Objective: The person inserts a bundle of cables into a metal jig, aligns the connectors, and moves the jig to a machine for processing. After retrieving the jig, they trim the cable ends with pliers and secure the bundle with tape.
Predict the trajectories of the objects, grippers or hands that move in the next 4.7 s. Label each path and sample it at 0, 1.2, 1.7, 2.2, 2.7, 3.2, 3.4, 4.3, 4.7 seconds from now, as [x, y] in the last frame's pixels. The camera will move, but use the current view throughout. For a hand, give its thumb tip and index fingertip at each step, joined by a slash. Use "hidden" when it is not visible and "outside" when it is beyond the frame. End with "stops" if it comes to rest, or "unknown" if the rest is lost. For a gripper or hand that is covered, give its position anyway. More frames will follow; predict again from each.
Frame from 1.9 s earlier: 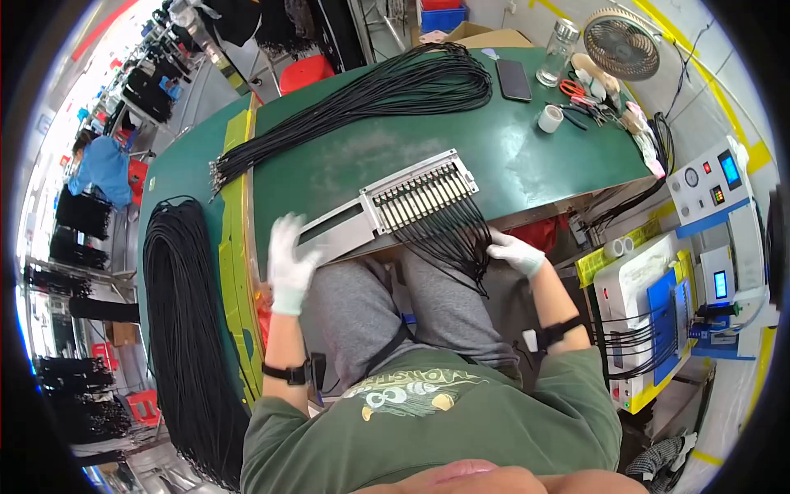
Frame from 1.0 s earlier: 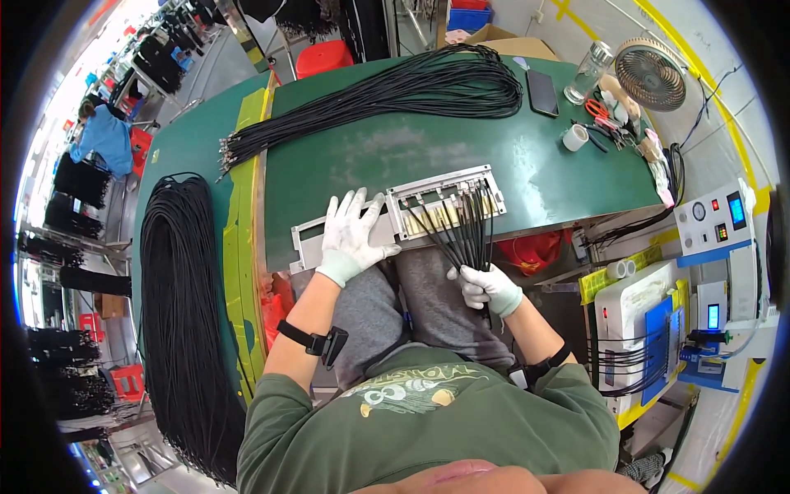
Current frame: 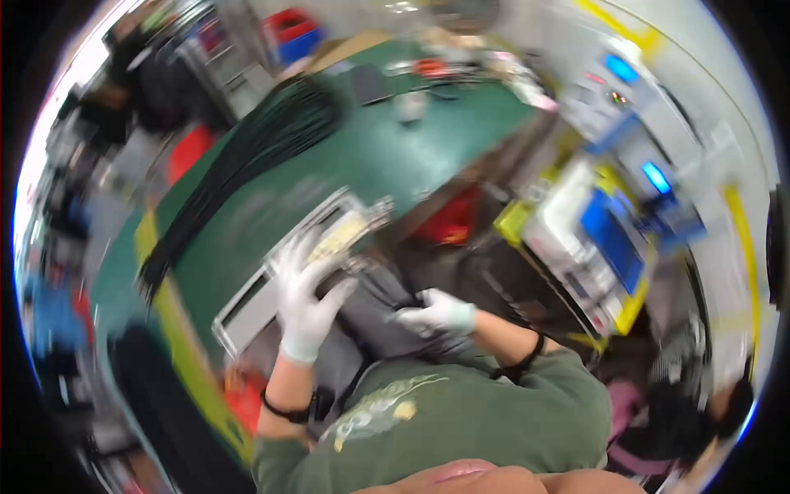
slotted metal jig: [294, 267] [288, 292] [288, 292] [280, 292] [277, 310] stops
small bundle of black cables: [401, 303] [380, 338] [227, 318] hidden hidden hidden hidden hidden hidden
left hand: [349, 287]/[337, 260] [370, 327]/[398, 303] [127, 350]/[134, 341] [188, 333]/[183, 321] [247, 391]/[239, 387] [145, 425]/[142, 435] [145, 418]/[152, 427] [137, 431]/[133, 423] [138, 431]/[134, 424]
right hand: [396, 316]/[391, 322] [396, 366]/[387, 355] [364, 230]/[349, 223] [254, 260]/[233, 221] [279, 298]/[255, 272] [278, 286]/[261, 262] [276, 286]/[259, 265] [275, 281]/[260, 266] [275, 279]/[260, 264]

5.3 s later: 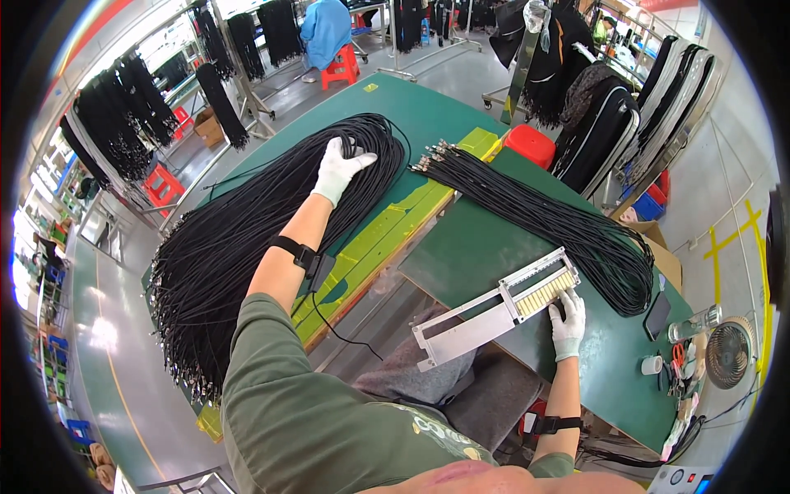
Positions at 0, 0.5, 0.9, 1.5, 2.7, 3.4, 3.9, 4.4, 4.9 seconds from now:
small bundle of black cables: hidden hidden hidden [283, 278] [288, 314] [597, 347] [615, 352] [604, 351] [605, 347]
left hand: [363, 152]/[353, 144] [370, 158]/[349, 141] [360, 157]/[349, 145] [391, 289]/[381, 270] [156, 251]/[156, 241] [535, 290]/[542, 286] [559, 312]/[568, 304] [485, 302]/[506, 281] [482, 332]/[496, 309]
right hand: [552, 308]/[561, 292] [553, 309]/[561, 293] [555, 305]/[562, 290] [429, 301]/[415, 284] [606, 319]/[588, 322] [674, 393]/[672, 392] [576, 320]/[592, 296] [576, 324]/[588, 305] [579, 292]/[584, 285]

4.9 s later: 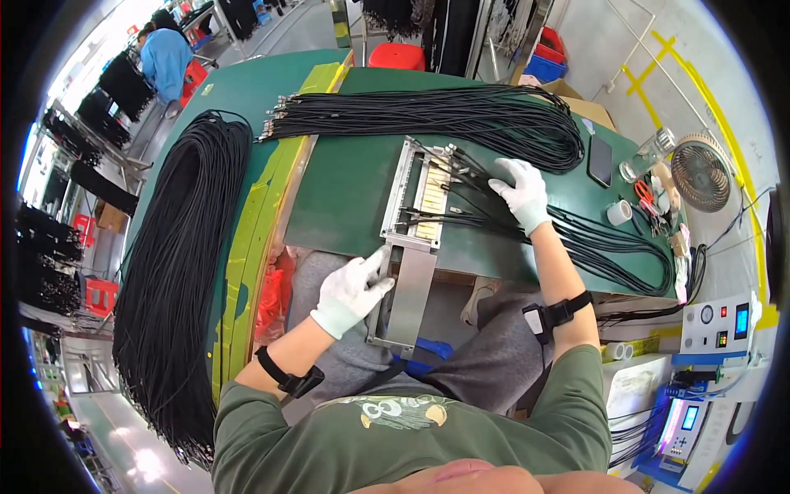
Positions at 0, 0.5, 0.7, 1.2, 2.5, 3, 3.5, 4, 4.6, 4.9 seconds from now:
slotted metal jig: [411, 243] [411, 242] [414, 228] [421, 233] [427, 221] [426, 215] [419, 231] [410, 239] stops
small bundle of black cables: [552, 228] [542, 225] [567, 215] [572, 222] [598, 225] [602, 220] [579, 216] [555, 214] stops
left hand: [384, 282]/[386, 248] [388, 207]/[383, 196] [409, 208]/[407, 199] [404, 204]/[402, 198] [463, 235]/[456, 204] [440, 203]/[437, 192] [429, 216]/[426, 210] [410, 215]/[405, 212] [390, 201]/[387, 197] [392, 207]/[392, 203]
right hand: [485, 180]/[489, 169] [461, 202]/[465, 198] [455, 211]/[459, 202] [458, 218]/[460, 211] [478, 201]/[483, 200] [483, 191]/[485, 187] [444, 222]/[446, 212] [430, 222]/[433, 215] [451, 213]/[454, 210] [449, 213]/[452, 211]

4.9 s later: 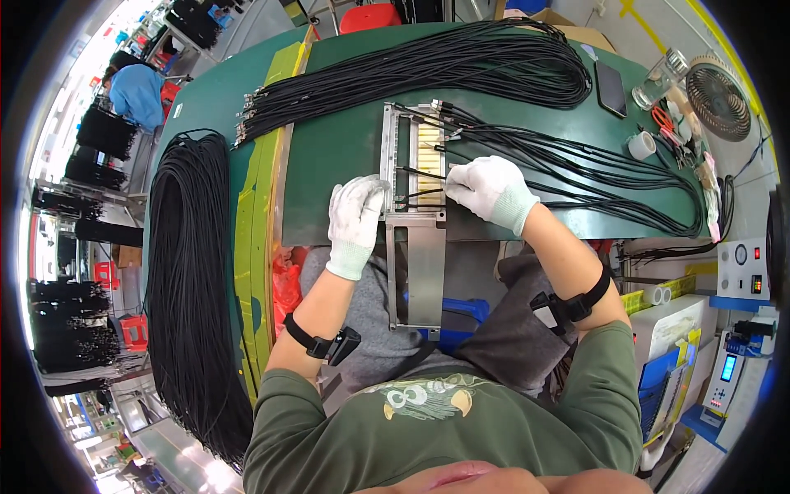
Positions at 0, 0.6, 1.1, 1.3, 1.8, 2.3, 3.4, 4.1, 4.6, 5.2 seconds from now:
slotted metal jig: [415, 217] [419, 221] [413, 225] [413, 224] [407, 224] [409, 223] [451, 204] [453, 193] [428, 205] [421, 213]
small bundle of black cables: [571, 173] [577, 172] [570, 176] [569, 172] [564, 176] [563, 176] [609, 163] [619, 171] [605, 160] [587, 169]
left hand: [383, 195]/[384, 190] [431, 219]/[427, 196] [397, 199]/[392, 196] [403, 204]/[400, 200] [382, 197]/[379, 191] [376, 193]/[374, 184] [450, 194]/[450, 170] [431, 161]/[429, 145] [397, 154]/[397, 141] [387, 173]/[390, 161]
right hand: [450, 189]/[454, 185] [458, 177]/[466, 168] [424, 205]/[428, 192] [421, 214]/[419, 197] [434, 198]/[441, 193] [445, 195]/[446, 191] [486, 149]/[490, 148] [453, 176]/[456, 160] [467, 157]/[465, 152] [466, 170]/[466, 167]

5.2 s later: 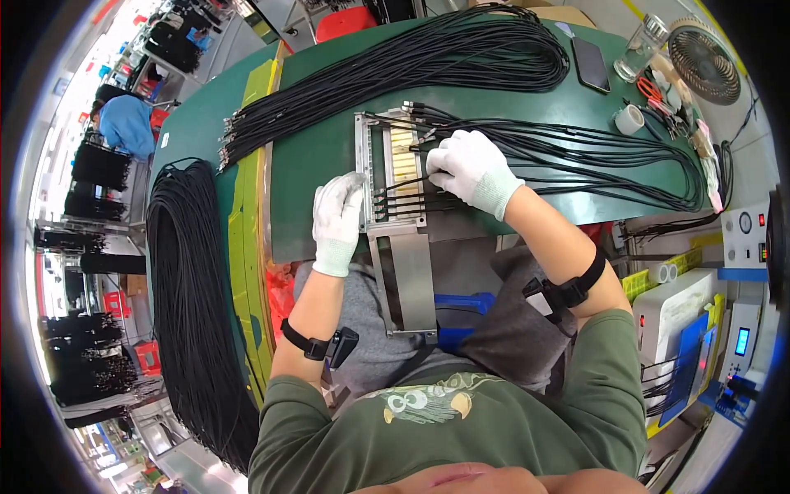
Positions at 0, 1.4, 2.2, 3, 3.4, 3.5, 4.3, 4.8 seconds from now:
slotted metal jig: [396, 226] [408, 216] [390, 235] [387, 236] [388, 239] [388, 238] [389, 237] [382, 239]
small bundle of black cables: [563, 161] [591, 144] [542, 169] [537, 169] [534, 174] [534, 174] [555, 169] [528, 177]
left hand: [357, 191]/[360, 179] [384, 170]/[382, 161] [368, 194]/[361, 189] [349, 196]/[350, 191] [346, 194]/[342, 189] [348, 195]/[346, 191] [396, 210]/[396, 191] [372, 193]/[366, 190]
right hand: [435, 178]/[436, 175] [435, 164]/[436, 157] [386, 191]/[388, 182] [398, 191]/[400, 180] [410, 187]/[415, 181] [411, 185]/[415, 179] [444, 125]/[450, 116] [386, 187]/[387, 175]

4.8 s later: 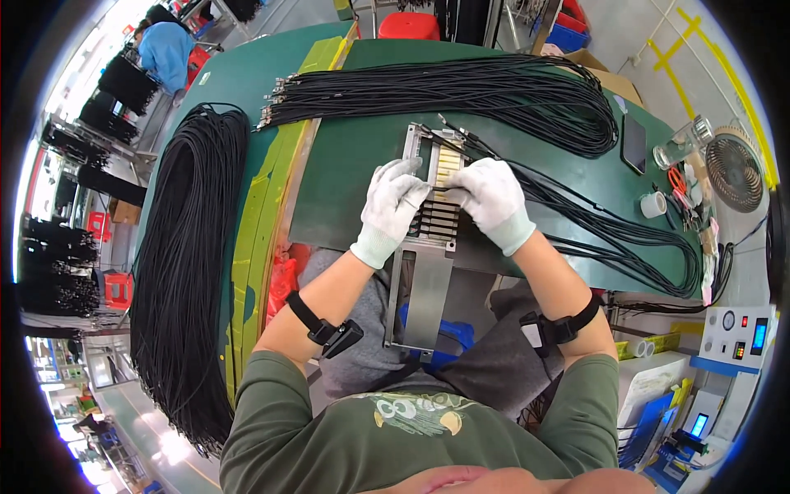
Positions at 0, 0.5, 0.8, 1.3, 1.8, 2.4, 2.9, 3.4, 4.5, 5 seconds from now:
slotted metal jig: [425, 242] [423, 242] [422, 243] [422, 243] [423, 243] [418, 249] [421, 242] [421, 242] [417, 256] [414, 258]
small bundle of black cables: [576, 225] [574, 227] [574, 227] [575, 229] [576, 227] [573, 232] [575, 226] [574, 226] [592, 232] [582, 240]
left hand: [429, 195]/[422, 190] [405, 186]/[400, 177] [403, 187]/[400, 180] [401, 186]/[401, 178] [432, 210]/[435, 192] [431, 200]/[424, 191] [403, 180]/[399, 178] [416, 186]/[414, 172] [425, 194]/[419, 184] [425, 200]/[418, 191]
right hand: [446, 194]/[449, 182] [464, 201]/[469, 197] [466, 201]/[472, 199] [467, 208]/[472, 204] [467, 196]/[471, 192] [443, 201]/[443, 189] [464, 194]/[469, 191] [460, 197]/[465, 194] [439, 203]/[440, 192] [436, 210]/[435, 196]

